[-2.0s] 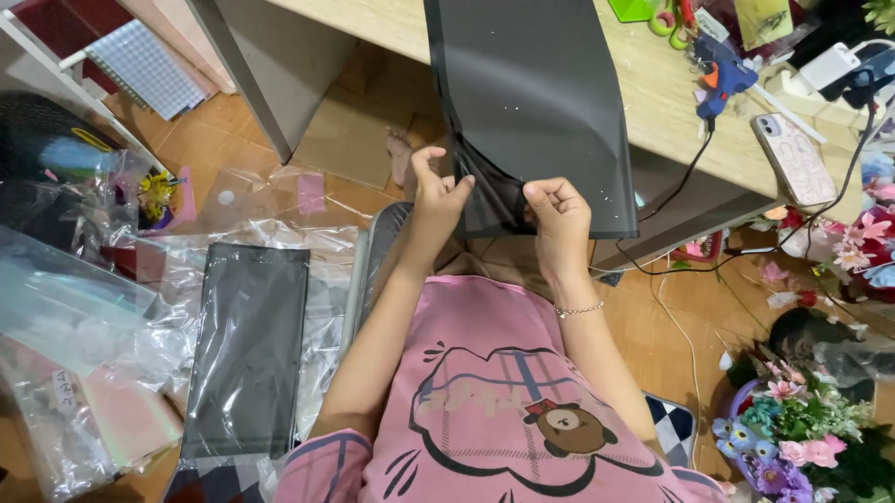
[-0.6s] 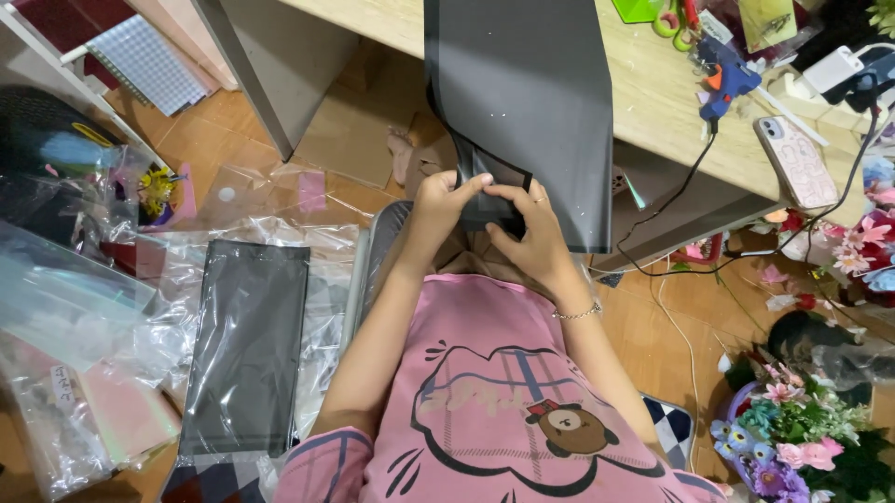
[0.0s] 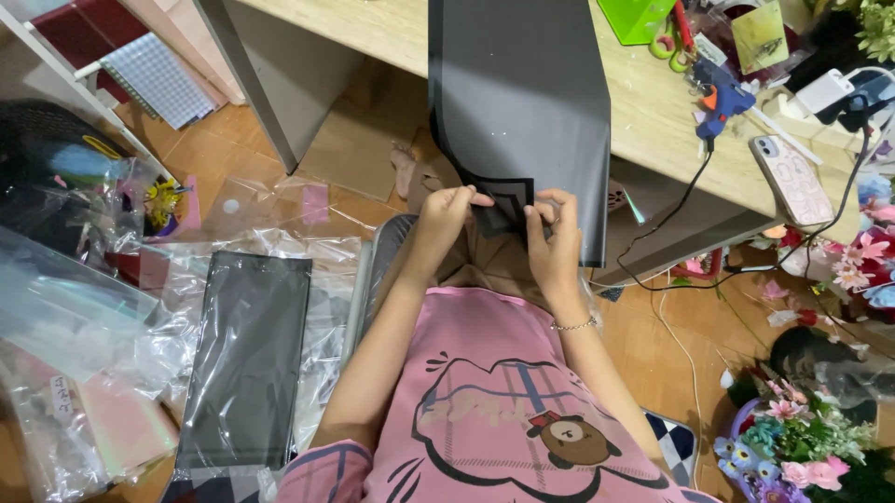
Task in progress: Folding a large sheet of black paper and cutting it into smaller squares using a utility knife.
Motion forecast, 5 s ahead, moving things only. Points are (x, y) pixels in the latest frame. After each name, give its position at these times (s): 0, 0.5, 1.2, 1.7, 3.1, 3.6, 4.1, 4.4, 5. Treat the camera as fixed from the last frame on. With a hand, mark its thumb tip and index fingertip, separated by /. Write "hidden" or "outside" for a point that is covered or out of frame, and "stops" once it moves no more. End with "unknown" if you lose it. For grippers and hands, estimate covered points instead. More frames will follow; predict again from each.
large black paper sheet: (520, 105) (518, 108) (517, 111) (539, 129) (521, 121) (510, 133) (522, 145) (518, 151) (522, 141)
left hand: (469, 189)/(488, 198) (491, 206)/(487, 190) (486, 196)/(474, 181) (481, 210)/(456, 205) (466, 224)/(475, 215) (443, 200)/(455, 210) (457, 196)/(444, 199) (453, 209)/(440, 182) (445, 201)/(433, 154)
right hand: (533, 209)/(540, 195) (509, 218)/(516, 208) (528, 211)/(528, 209) (667, 133)/(669, 131) (543, 252)/(534, 197) (586, 179)/(588, 175) (600, 192)/(596, 177) (589, 190)/(586, 178) (595, 149)/(600, 142)

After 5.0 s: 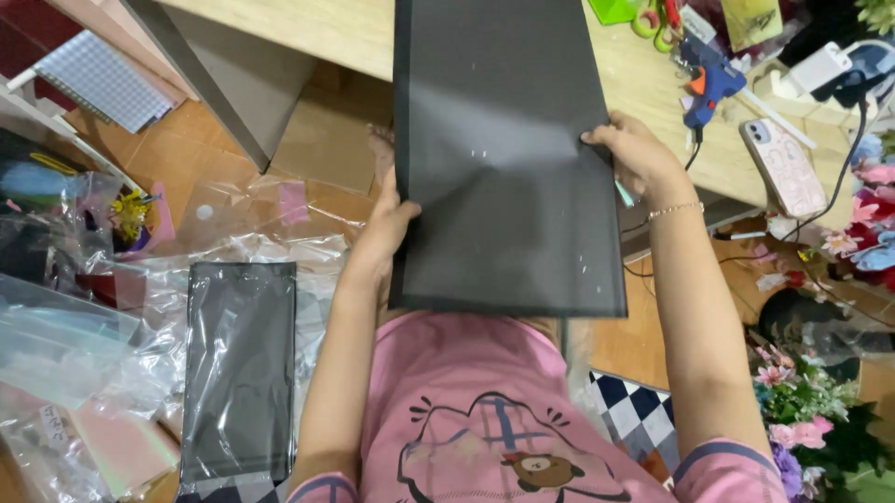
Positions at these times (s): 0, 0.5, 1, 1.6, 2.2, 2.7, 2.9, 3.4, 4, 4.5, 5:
large black paper sheet: (498, 133) (482, 112) (479, 77) (464, 53) (461, 53) (465, 72) (464, 76) (476, 91) (471, 95) (472, 100) (468, 103)
left hand: (419, 207)/(401, 154) (407, 215)/(395, 165) (413, 164)/(408, 166) (408, 166)/(408, 162) (409, 176)/(413, 174) (411, 179)/(421, 176) (409, 179)/(417, 172) (405, 190)/(416, 176) (401, 134)/(414, 143) (395, 130)/(413, 132) (387, 143)/(399, 149)
right hand: (579, 136)/(584, 125) (569, 59)/(565, 24) (535, 50)/outside (400, 122)/(375, 113) (426, 147)/(402, 121) (591, 193)/(590, 186) (575, 190)/(571, 183) (592, 191)/(583, 169) (578, 189)/(583, 159) (589, 203)/(577, 193) (555, 190)/(554, 172)

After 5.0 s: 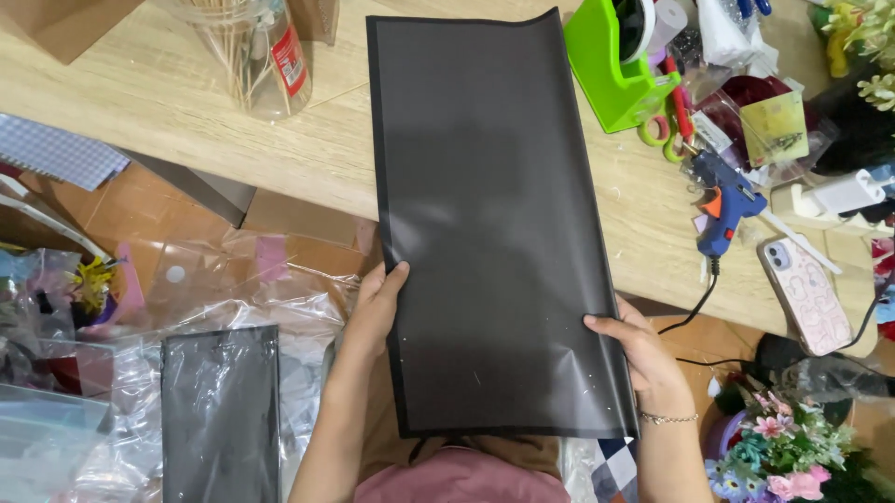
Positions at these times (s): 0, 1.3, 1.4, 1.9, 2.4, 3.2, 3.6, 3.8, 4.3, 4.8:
large black paper sheet: (489, 217) (493, 177) (494, 177) (480, 164) (478, 162) (479, 179) (477, 179) (479, 176) (476, 171) (484, 174)
left hand: (400, 263)/(412, 262) (418, 217)/(433, 222) (426, 219)/(443, 234) (439, 223)/(445, 254) (475, 280)/(477, 286) (489, 334)/(501, 357) (486, 334)/(495, 359) (503, 332)/(489, 369) (439, 285)/(444, 279) (532, 196)/(504, 146)
right hand: (587, 321)/(583, 292) (629, 285)/(616, 229) (626, 282)/(610, 224) (578, 302)/(554, 229) (585, 302)/(560, 222) (568, 308)/(544, 244) (557, 308)/(528, 250) (558, 309)/(528, 250) (560, 305)/(525, 250) (570, 315)/(541, 259)

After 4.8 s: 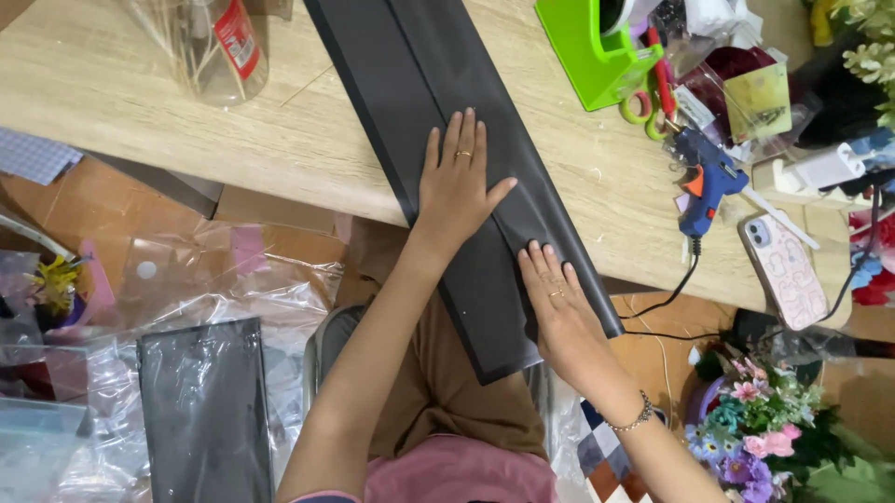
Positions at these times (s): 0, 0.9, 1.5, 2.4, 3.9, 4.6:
red utility knife: (660, 77) (660, 77) (660, 77) (670, 47) (615, 443) (623, 432)
left hand: (512, 181)/(479, 128) (511, 183)/(478, 125) (506, 180)/(478, 130) (514, 186)/(486, 130) (497, 168)/(484, 119) (490, 151)/(480, 117)
right hand: (554, 307)/(522, 251) (584, 315)/(580, 294) (573, 330)/(571, 303) (680, 59)/(691, 59) (606, 457)/(601, 426) (613, 440)/(616, 413)

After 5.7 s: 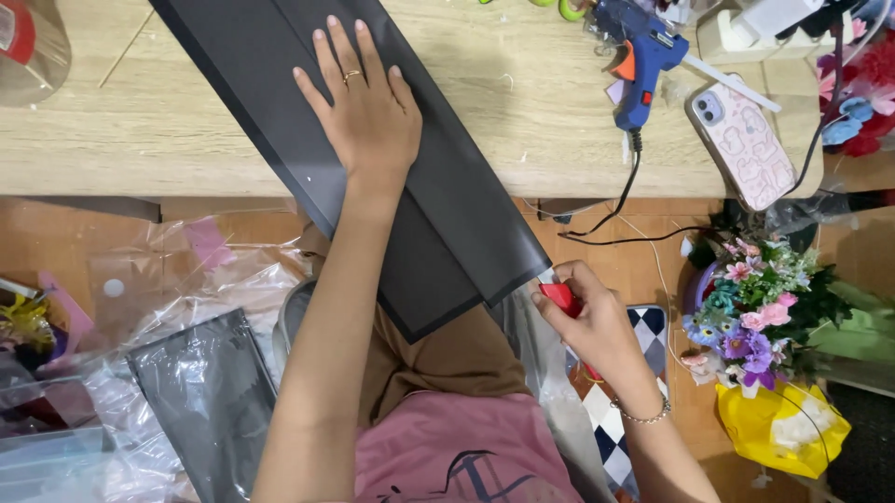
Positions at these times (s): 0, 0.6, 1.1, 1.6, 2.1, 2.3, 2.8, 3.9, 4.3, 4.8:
red utility knife: (562, 302) (571, 299) (572, 298) (584, 299) (605, 305) (585, 291) (586, 285) (570, 273) (585, 286) (584, 283)
right hand: (538, 300)/(550, 287) (549, 302)/(555, 264) (550, 301)/(560, 294) (566, 304)/(572, 289) (581, 312)/(588, 295) (564, 299)/(574, 277) (568, 292)/(576, 271) (552, 279)/(559, 261) (564, 292)/(575, 277) (564, 291)/(576, 273)

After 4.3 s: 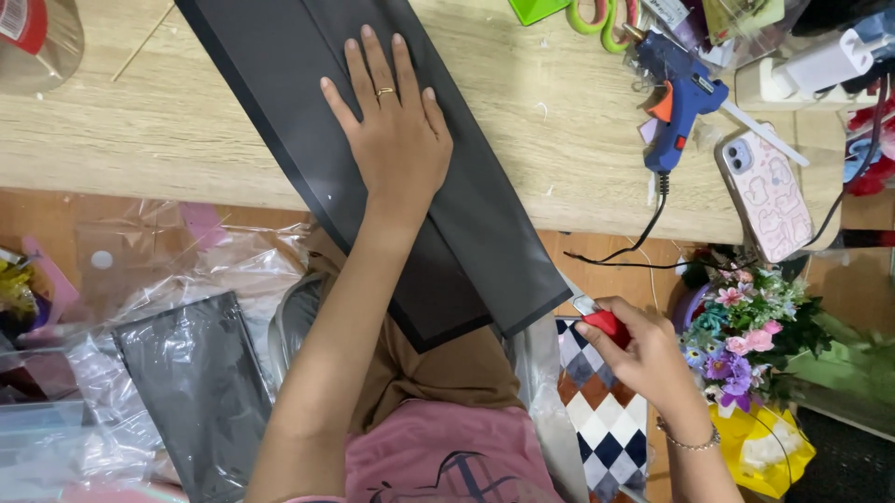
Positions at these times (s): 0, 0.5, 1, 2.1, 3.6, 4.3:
red utility knife: (603, 324) (603, 322) (587, 300) (582, 283) (550, 237) (546, 224)
right hand: (582, 328)/(593, 312) (582, 327)/(595, 309) (571, 309)/(577, 284) (574, 297)/(579, 265) (535, 250)/(542, 218) (534, 241)/(541, 214)

